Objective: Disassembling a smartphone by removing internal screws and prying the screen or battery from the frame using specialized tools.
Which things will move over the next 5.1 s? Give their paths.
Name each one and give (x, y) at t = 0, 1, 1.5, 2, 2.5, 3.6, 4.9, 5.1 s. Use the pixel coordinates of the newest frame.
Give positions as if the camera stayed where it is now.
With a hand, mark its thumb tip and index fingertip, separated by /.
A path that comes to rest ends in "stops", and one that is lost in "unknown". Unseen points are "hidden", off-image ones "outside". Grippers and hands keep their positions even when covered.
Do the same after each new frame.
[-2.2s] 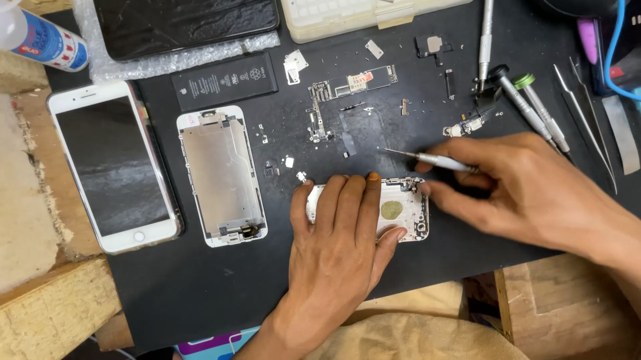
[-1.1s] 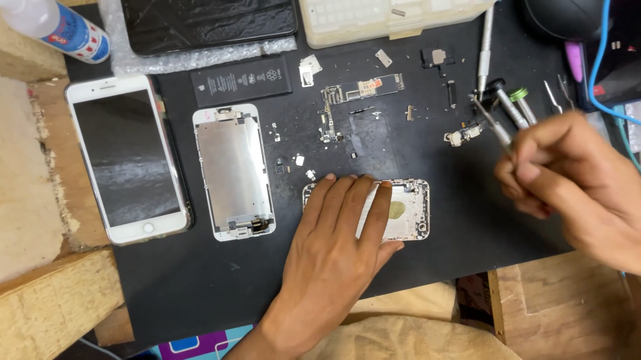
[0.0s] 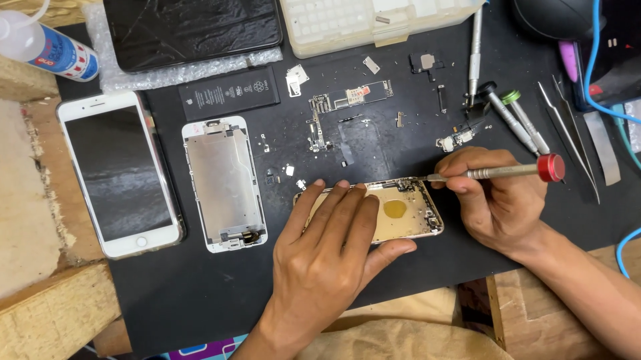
silver precision screwdriver with red cap: (495, 172) (491, 187) (487, 193) (498, 204) (490, 208) (493, 198) stops
left hand: (420, 243)/(371, 204) (421, 242)/(372, 206) (421, 241)/(369, 207) (400, 231)/(373, 208) (419, 246)/(383, 192) (417, 242)/(384, 189) stops
right hand: (458, 177)/(454, 168) (454, 193)/(453, 179) (442, 198)/(440, 189) (460, 202)/(453, 196) (450, 207)/(443, 197) (457, 197)/(447, 189) stops

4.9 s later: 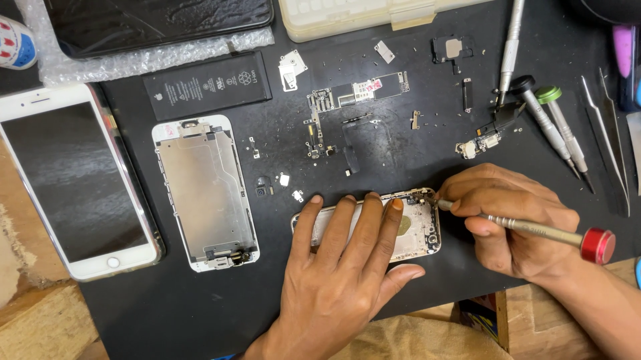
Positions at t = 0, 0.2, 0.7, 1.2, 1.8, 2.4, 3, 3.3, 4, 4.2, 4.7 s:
silver phone rear housing: (366, 229) (366, 229) (367, 229) (368, 229) (367, 228) (367, 228) (368, 227) (368, 227) (380, 232) stops
silver precision screwdriver with red cap: (520, 225) (522, 221) (499, 241) (510, 224) (520, 232) (520, 230) (531, 225) (531, 223) (521, 226) stops
left hand: (431, 265)/(394, 207) (432, 264)/(394, 209) (430, 263)/(387, 204) (429, 263)/(388, 204) (422, 252)/(392, 208) (424, 253)/(391, 203) (425, 253)/(391, 204) (427, 255)/(393, 206) (442, 272)/(385, 218) (443, 271)/(382, 221) (445, 272)/(383, 225)
right hand: (476, 221)/(465, 207) (478, 217)/(463, 203) (460, 237)/(447, 216) (467, 222)/(455, 206) (475, 228)/(463, 213) (479, 223)/(460, 214) (486, 221)/(469, 209) (487, 215)/(474, 207) (474, 222)/(468, 205) stops

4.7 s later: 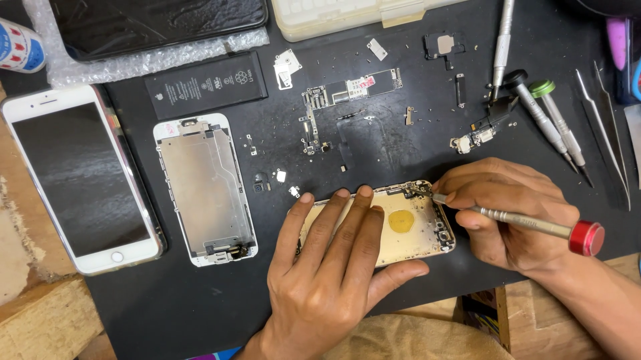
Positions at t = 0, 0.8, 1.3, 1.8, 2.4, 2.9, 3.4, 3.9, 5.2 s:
silver phone rear housing: (373, 226) (375, 224) (376, 225) (367, 227) (363, 226) (363, 226) (365, 227) (369, 230) (386, 241)
silver precision screwdriver with red cap: (511, 217) (508, 218) (506, 221) (509, 215) (508, 215) (460, 263) (443, 269) (457, 268) (468, 242)
left hand: (435, 265)/(374, 219) (437, 261)/(376, 214) (438, 261)/(375, 215) (421, 261)/(374, 221) (432, 264)/(385, 206) (429, 268)/(382, 205) (431, 263)/(384, 204) (426, 272)/(384, 212) (422, 295)/(354, 218)
right hand: (463, 215)/(459, 199) (454, 220)/(460, 198) (453, 219)/(460, 199) (458, 215)/(455, 198) (460, 210)/(461, 198) (421, 254)/(426, 237) (419, 254)/(422, 242) (429, 260)/(432, 248) (441, 236)/(440, 221)

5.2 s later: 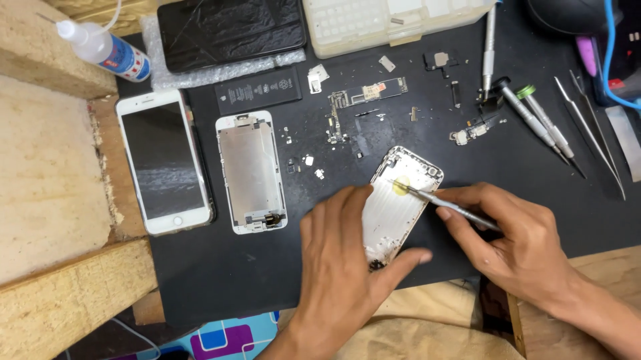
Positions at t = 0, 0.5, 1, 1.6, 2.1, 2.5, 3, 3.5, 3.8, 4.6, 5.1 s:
silver precision screwdriver with red cap: (468, 215) (444, 224) (439, 220) (436, 219) (438, 222) (436, 218) (438, 218) (438, 217) (439, 218) (449, 203) (440, 211)
left hand: (426, 253)/(368, 189) (410, 262)/(369, 202) (409, 257)/(367, 209) (410, 258)/(367, 217) (407, 256)/(367, 220) (409, 255)/(365, 221) (409, 255)/(367, 219) (409, 256)/(366, 218) (410, 256)/(368, 214) (385, 192)/(380, 172) (378, 201)/(373, 179)
right hand: (444, 211)/(443, 199) (420, 222)/(427, 211) (417, 218)/(423, 210) (413, 219)/(421, 213) (411, 222)/(426, 204) (414, 219)/(416, 200) (416, 221)/(420, 202) (417, 220)/(421, 205) (418, 220)/(422, 206) (427, 198)/(429, 189) (419, 211)/(423, 200)

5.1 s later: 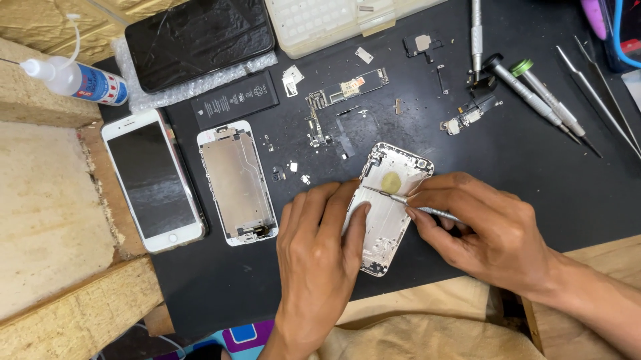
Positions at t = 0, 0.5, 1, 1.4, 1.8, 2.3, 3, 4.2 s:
silver precision screwdriver with red cap: (432, 210) (431, 213) (430, 211) (427, 208) (427, 212) (427, 212) (439, 213) (445, 199)
left hand: (363, 205)/(357, 182) (357, 208)/(357, 179) (356, 196)/(364, 166) (354, 196)/(363, 166) (354, 196)/(363, 166) (355, 196)/(363, 167) (358, 193)/(361, 182) (369, 171)/(361, 169)
right hand: (409, 211)/(412, 200) (407, 215)/(410, 205) (407, 217)/(411, 207) (407, 215)/(411, 209) (405, 214)/(408, 198) (405, 219)/(407, 201) (411, 218)/(415, 203) (421, 196)/(424, 191)

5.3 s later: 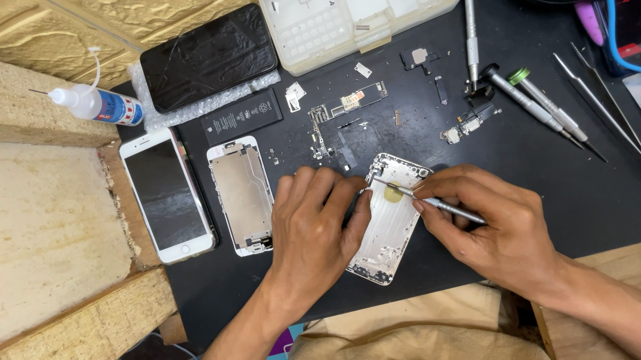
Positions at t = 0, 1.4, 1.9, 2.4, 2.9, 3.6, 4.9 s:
left hand: (368, 190)/(361, 185) (367, 188)/(359, 180) (367, 189)/(361, 180) (368, 188)/(364, 184) (367, 183)/(362, 192) (367, 173)/(354, 197) (356, 171)/(351, 205)

